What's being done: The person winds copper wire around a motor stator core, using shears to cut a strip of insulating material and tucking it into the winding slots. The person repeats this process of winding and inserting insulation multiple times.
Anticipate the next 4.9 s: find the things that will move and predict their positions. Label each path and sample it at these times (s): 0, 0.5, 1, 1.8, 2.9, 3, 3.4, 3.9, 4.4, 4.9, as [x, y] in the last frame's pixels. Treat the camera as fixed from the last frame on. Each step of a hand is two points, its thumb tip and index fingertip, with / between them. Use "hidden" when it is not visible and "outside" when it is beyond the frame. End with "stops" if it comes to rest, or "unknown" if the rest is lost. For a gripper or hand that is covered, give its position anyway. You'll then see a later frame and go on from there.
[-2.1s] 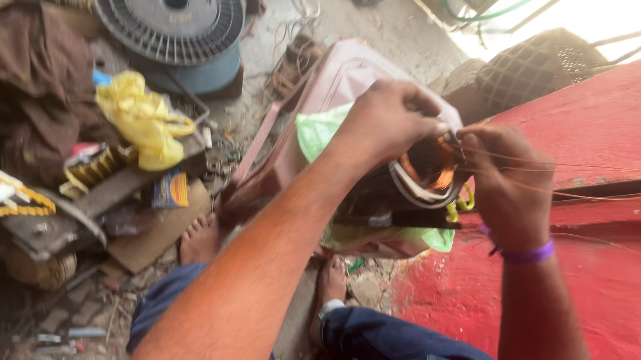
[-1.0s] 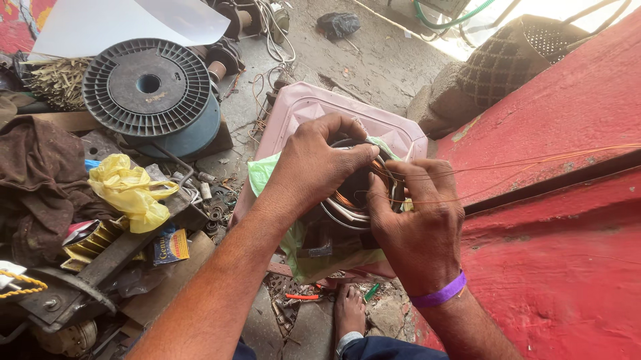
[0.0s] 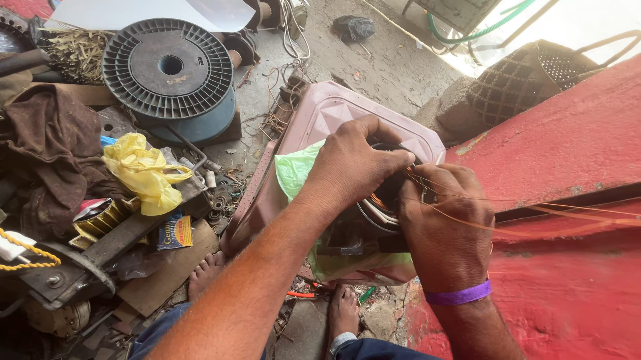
black motor stator with copper windings: [381, 205] [379, 209] [381, 206] [394, 211] [388, 214] [388, 214] [392, 216] [386, 209] stops
left hand: [412, 159]/[396, 143] [413, 161]/[392, 148] [411, 159]/[400, 150] [412, 164]/[392, 148] [385, 169]/[391, 144] [386, 173]/[392, 143] [397, 162]/[400, 150] [389, 150]/[390, 150] [384, 150]/[382, 151] [384, 155]/[384, 157]
right hand: [408, 180]/[415, 167] [411, 182]/[414, 167] [412, 184]/[421, 165] [414, 178]/[421, 163] [398, 181]/[416, 168] [401, 181]/[416, 166] [403, 176]/[425, 164] [406, 166]/[418, 174] [414, 160]/[420, 162] [406, 163]/[414, 157]

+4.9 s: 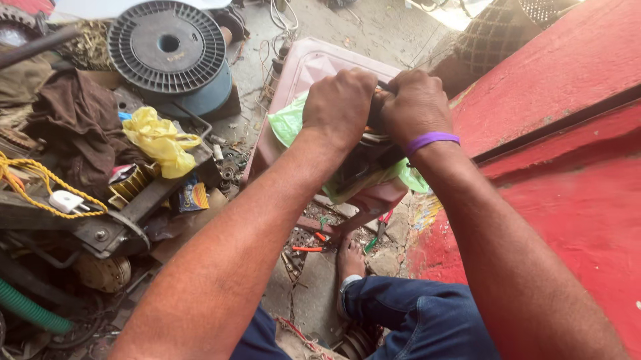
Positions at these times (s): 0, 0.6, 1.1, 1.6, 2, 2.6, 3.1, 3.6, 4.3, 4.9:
black motor stator with copper windings: [373, 135] [379, 135] [385, 129] [387, 129] [379, 122] [375, 122] [378, 128] [369, 122] [375, 121] [377, 122]
left hand: [362, 89]/[362, 91] [359, 109]/[356, 97] [359, 102]/[355, 103] [370, 89]/[367, 78] [368, 85]/[371, 70] [361, 78]/[367, 69] [372, 86]/[374, 73] [364, 81]/[371, 70] [368, 78]/[374, 71] [363, 89]/[374, 74]
right hand: [381, 92]/[389, 87] [377, 99]/[390, 82] [384, 91]/[385, 68] [396, 103]/[399, 87] [392, 99]/[391, 86] [387, 104]/[387, 85] [390, 106]/[393, 90] [372, 121]/[365, 103] [379, 117]/[370, 100] [394, 102]/[391, 88]

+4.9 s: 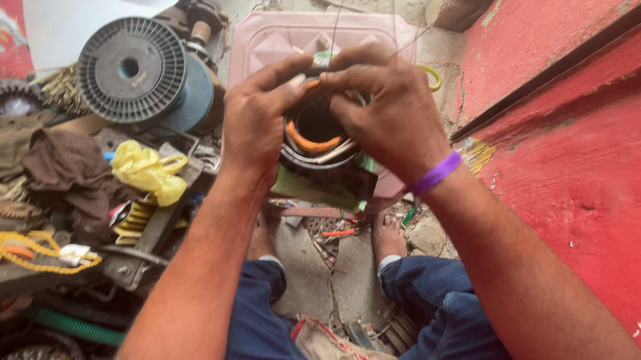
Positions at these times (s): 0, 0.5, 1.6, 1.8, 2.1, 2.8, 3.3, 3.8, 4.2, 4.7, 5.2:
yellow-handled shears: [429, 79] [429, 79] [429, 79] [429, 79] [429, 79] [448, 100] [536, 148] [298, 290] [320, 286] [321, 275] [332, 274]
dark insulating paper strip: hidden hidden hidden hidden hidden hidden [377, 244] [150, 215] [255, 219] [261, 224] [260, 228]
left hand: [297, 89]/[310, 62] [295, 90]/[307, 60] [208, 129]/[200, 134] [221, 220]/[213, 230] [273, 232]/[251, 222] [307, 246]/[281, 232] [358, 245]/[344, 240] [124, 239]/[104, 252] [219, 232]/[205, 213] [226, 235]/[210, 221] [230, 235]/[216, 227]
right hand: [336, 96]/[326, 79] [390, 93]/[388, 66] [334, 259]/[323, 248] [344, 319]/[355, 310] [424, 237]/[418, 233] [441, 113]/[440, 40] [530, 213]/[548, 134] [281, 325]/[283, 299] [289, 349]/[287, 297] [290, 333]/[290, 288] [300, 326]/[299, 285]

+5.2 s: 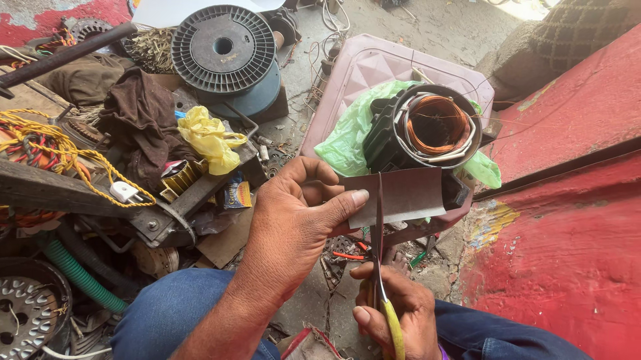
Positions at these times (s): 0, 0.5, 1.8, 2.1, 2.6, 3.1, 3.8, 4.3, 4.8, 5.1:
yellow-handled shears: [380, 275] [381, 278] [396, 268] [392, 270] [385, 265] [400, 258] [506, 252] [487, 176] [487, 159] [487, 159]
dark insulating paper strip: [389, 197] [383, 198] [378, 233] [365, 233] [371, 189] [393, 189] [397, 186] [396, 172] [405, 157] [450, 194]
left hand: [359, 195]/[341, 186] [363, 197]/[341, 185] [378, 224]/[373, 197] [369, 228]/[367, 200] [372, 195]/[347, 156] [396, 194]/[370, 155] [400, 188]/[386, 152] [388, 164]/[384, 143] [398, 150]/[402, 141] [440, 190]/[449, 181]
right hand: [356, 310]/[355, 273] [355, 305]/[356, 278] [374, 301]/[374, 274] [379, 301]/[377, 280] [362, 304]/[359, 268] [374, 286]/[376, 264] [462, 275]/[478, 230] [478, 186]/[501, 180] [492, 169]/[493, 153] [456, 213]/[461, 193]

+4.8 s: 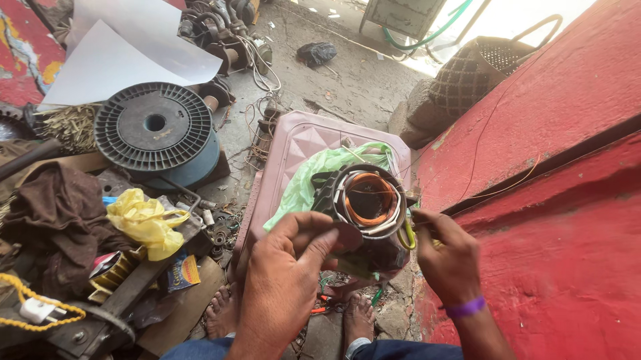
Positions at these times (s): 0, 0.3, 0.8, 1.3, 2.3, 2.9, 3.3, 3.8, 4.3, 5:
black motor stator with copper windings: [365, 210] [365, 210] [376, 210] [372, 208] [384, 220] stops
dark insulating paper strip: [343, 237] [386, 264] [426, 217] [425, 210] [399, 183] [396, 183] [393, 180] [394, 183] stops
left hand: [335, 234]/[338, 221] [376, 265]/[382, 255] [417, 196]/[406, 178] [409, 155]/[405, 159] [376, 188]/[374, 178] [380, 190]/[378, 178] [380, 190]/[379, 179] [383, 192]/[382, 177] [370, 181]/[389, 178] [376, 180]/[387, 177]
right hand: [419, 223]/[417, 208] [395, 277]/[396, 258] [433, 209]/[424, 209] [443, 204]/[433, 201] [406, 178]/[407, 175] [402, 182]/[402, 176] [400, 181]/[399, 185] [396, 184]/[399, 193] [400, 182]/[403, 189] [400, 181]/[401, 184]

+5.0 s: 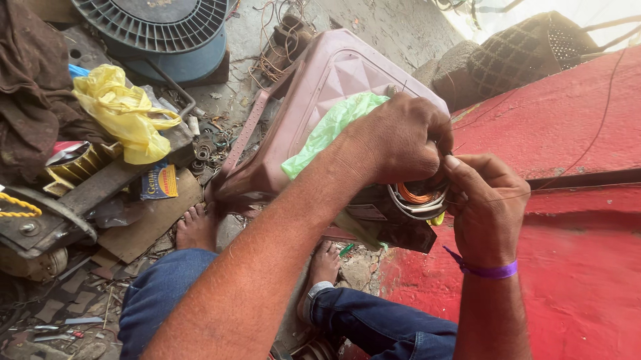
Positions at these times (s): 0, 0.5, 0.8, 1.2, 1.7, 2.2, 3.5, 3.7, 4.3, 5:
left hand: [427, 152]/[440, 152] [422, 159]/[435, 140] [419, 151]/[432, 139] [428, 152]/[432, 141] [435, 152]/[437, 133] [429, 164]/[435, 130] [417, 160]/[439, 147] [414, 163]/[435, 148] [417, 166]/[432, 155] [429, 151]/[439, 145]
right hand: [453, 162]/[451, 165] [459, 165]/[456, 170] [455, 167]/[452, 170] [453, 167]/[447, 169] [450, 162]/[446, 166] [447, 162]/[448, 160] [442, 183]/[449, 172] stops

